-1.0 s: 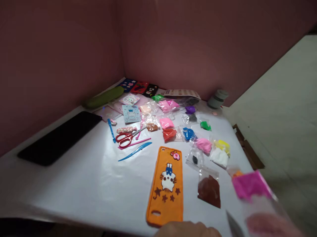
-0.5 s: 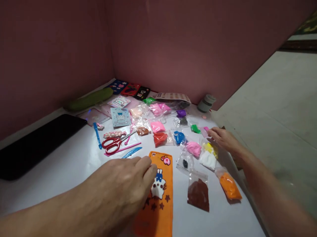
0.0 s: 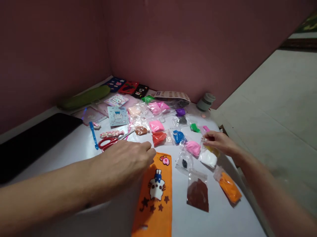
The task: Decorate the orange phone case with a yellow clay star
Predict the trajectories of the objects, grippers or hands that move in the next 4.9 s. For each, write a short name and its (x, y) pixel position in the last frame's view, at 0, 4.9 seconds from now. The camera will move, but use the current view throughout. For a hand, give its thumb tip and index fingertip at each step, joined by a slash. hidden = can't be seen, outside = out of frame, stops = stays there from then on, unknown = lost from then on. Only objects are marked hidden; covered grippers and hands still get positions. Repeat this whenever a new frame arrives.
bag of yellow clay: (212, 149) (212, 221)
left hand: (141, 157)/(145, 166) outside

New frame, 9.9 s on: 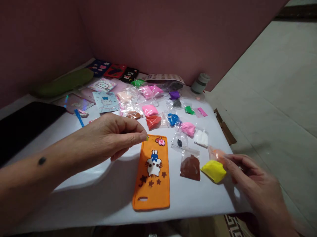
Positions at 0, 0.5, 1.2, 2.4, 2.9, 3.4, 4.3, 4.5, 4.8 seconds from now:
bag of yellow clay: (214, 169) (206, 169) (209, 169) (212, 178) (212, 178) hidden hidden hidden hidden
small piece of yellow clay: (147, 138) (144, 138) (142, 137) (146, 136) (148, 145) (147, 151) (178, 135) stops
left hand: (147, 136)/(126, 153) (146, 136)/(125, 149) (142, 136)/(123, 152) (147, 137)/(141, 148) (150, 143)/(138, 155) (143, 152)/(153, 152) (135, 126)/(141, 126) stops
right hand: (224, 161)/(222, 159) (197, 150)/(194, 149) (193, 144)/(196, 144) (192, 143)/(196, 151) (188, 152)/(180, 152) (154, 147)/(149, 149) (177, 132)/(172, 136) (175, 134)/(178, 139) (178, 133)/(179, 138)

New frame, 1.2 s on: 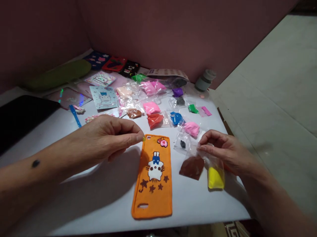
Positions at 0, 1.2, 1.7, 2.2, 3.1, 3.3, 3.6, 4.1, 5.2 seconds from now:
bag of yellow clay: (215, 175) (219, 185) (219, 185) hidden hidden hidden hidden hidden hidden
small piece of yellow clay: (144, 138) (148, 138) (150, 149) (149, 156) (184, 138) (184, 138) (185, 138) (185, 137) (184, 140)
left hand: (144, 137)/(122, 155) (150, 139)/(142, 150) (153, 146)/(140, 160) (145, 157)/(156, 157) (136, 127)/(142, 126) (136, 127)/(142, 126) (136, 126)/(142, 126) (139, 125)/(142, 128) (142, 127)/(144, 130)
right hand: (199, 146)/(202, 146) (197, 145)/(200, 154) (196, 158)/(187, 157) (158, 151)/(151, 154) (183, 134)/(177, 139) (181, 136)/(184, 142) (185, 135)/(184, 141) (182, 137)/(181, 143) (182, 136)/(180, 142)

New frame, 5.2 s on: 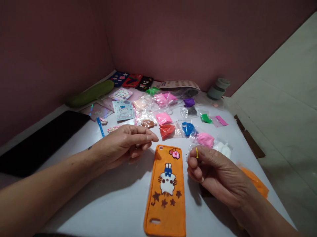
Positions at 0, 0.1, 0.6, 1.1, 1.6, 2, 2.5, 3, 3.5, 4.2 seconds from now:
small piece of yellow clay: (197, 153) (197, 153) (196, 156) (187, 169) (187, 170) (182, 167) stops
left hand: (156, 138)/(157, 141) (156, 138)/(158, 141) (164, 146)/(166, 143) (185, 174)/(191, 167) (184, 165)/(187, 166) (183, 170)/(184, 163) (184, 167)/(185, 164) (182, 168)/(184, 166) (180, 165)/(182, 164) (179, 165)/(182, 167)
right hand: (194, 149)/(193, 155) (194, 149)/(193, 156) (193, 153)/(189, 159) (185, 169)/(184, 176) (181, 171)/(180, 173) (179, 166)/(181, 173) (179, 164)/(178, 177) (179, 164)/(180, 178) (179, 164)/(181, 173) (181, 166)/(182, 170)

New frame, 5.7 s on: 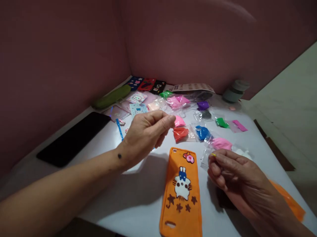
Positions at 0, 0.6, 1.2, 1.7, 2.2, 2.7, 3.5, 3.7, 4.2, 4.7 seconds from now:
small piece of yellow clay: (213, 155) (209, 160) (212, 158) (214, 158) (210, 153) (202, 157) (203, 159) (206, 157) (204, 162) (202, 162)
left hand: (175, 116)/(170, 134) (177, 148)/(167, 159) (183, 143)/(181, 146) (178, 129)/(177, 136) (176, 145)/(174, 138) (176, 147)/(174, 140) (178, 147)/(176, 138) (180, 147)/(178, 144) (189, 161)/(190, 159) (189, 163)/(195, 158)
right hand: (213, 153)/(212, 160) (209, 155)/(210, 163) (211, 153)/(206, 161) (212, 154)/(211, 163) (209, 155)/(209, 157) (200, 156)/(206, 172) (203, 160)/(206, 164) (203, 156)/(208, 169) (203, 160)/(202, 169) (200, 160)/(202, 169)

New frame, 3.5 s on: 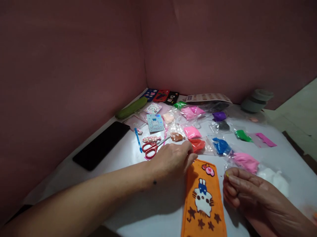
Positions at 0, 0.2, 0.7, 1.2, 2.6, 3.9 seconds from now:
small piece of yellow clay: (226, 176) (229, 174) (228, 180) (226, 180) (228, 183) (235, 177)
left hand: (195, 160)/(193, 150) (199, 160)/(196, 156) (212, 177)/(212, 175) (213, 179)/(218, 175) (213, 189)/(227, 179) (191, 148)/(196, 150)
right hand: (226, 178)/(229, 182) (227, 172)/(233, 189) (227, 177)/(226, 188) (223, 177)/(226, 187) (226, 177)/(230, 191) (233, 172)/(232, 182)

